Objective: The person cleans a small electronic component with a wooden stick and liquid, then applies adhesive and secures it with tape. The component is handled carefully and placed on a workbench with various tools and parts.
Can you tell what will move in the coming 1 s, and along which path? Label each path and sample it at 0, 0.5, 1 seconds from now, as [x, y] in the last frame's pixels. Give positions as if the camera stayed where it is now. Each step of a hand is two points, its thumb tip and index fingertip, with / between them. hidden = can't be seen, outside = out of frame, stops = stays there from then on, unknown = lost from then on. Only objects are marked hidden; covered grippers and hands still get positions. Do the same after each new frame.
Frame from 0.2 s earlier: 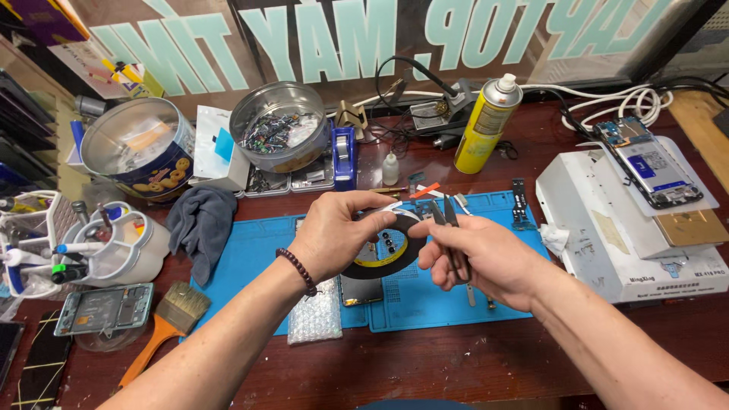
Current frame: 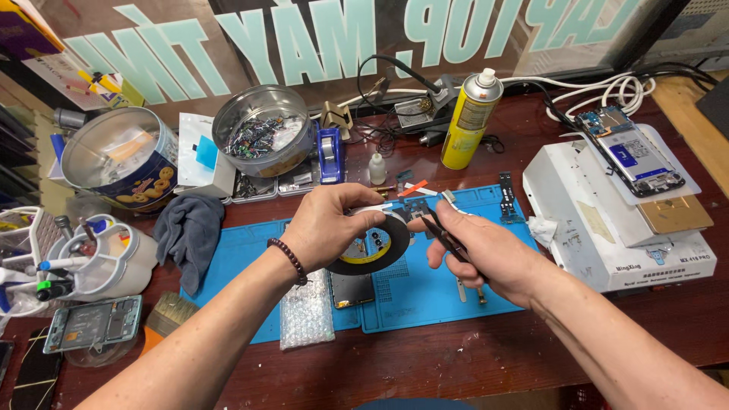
black tape roll with yellow core: [366, 240] [385, 238] [383, 245]
black thread snips: [447, 240] [469, 252] [473, 242]
left hand: [382, 218]/[380, 204] [402, 226]/[401, 211] [409, 228]/[414, 217]
right hand: [441, 204]/[408, 230] [455, 227]/[442, 241] [459, 217]/[459, 243]

